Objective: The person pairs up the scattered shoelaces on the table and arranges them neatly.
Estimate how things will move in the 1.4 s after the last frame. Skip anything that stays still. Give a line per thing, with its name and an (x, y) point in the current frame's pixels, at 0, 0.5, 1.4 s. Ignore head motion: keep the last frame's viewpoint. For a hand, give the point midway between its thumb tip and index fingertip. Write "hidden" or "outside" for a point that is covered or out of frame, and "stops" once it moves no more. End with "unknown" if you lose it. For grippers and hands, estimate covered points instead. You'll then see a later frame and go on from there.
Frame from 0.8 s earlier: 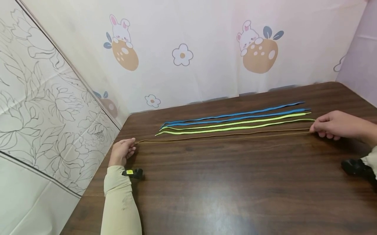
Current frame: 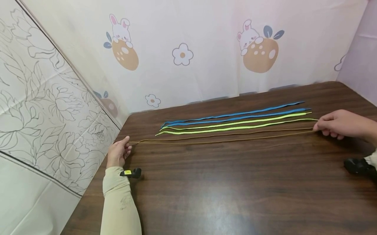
right hand: (323, 126) (327, 125) (332, 125)

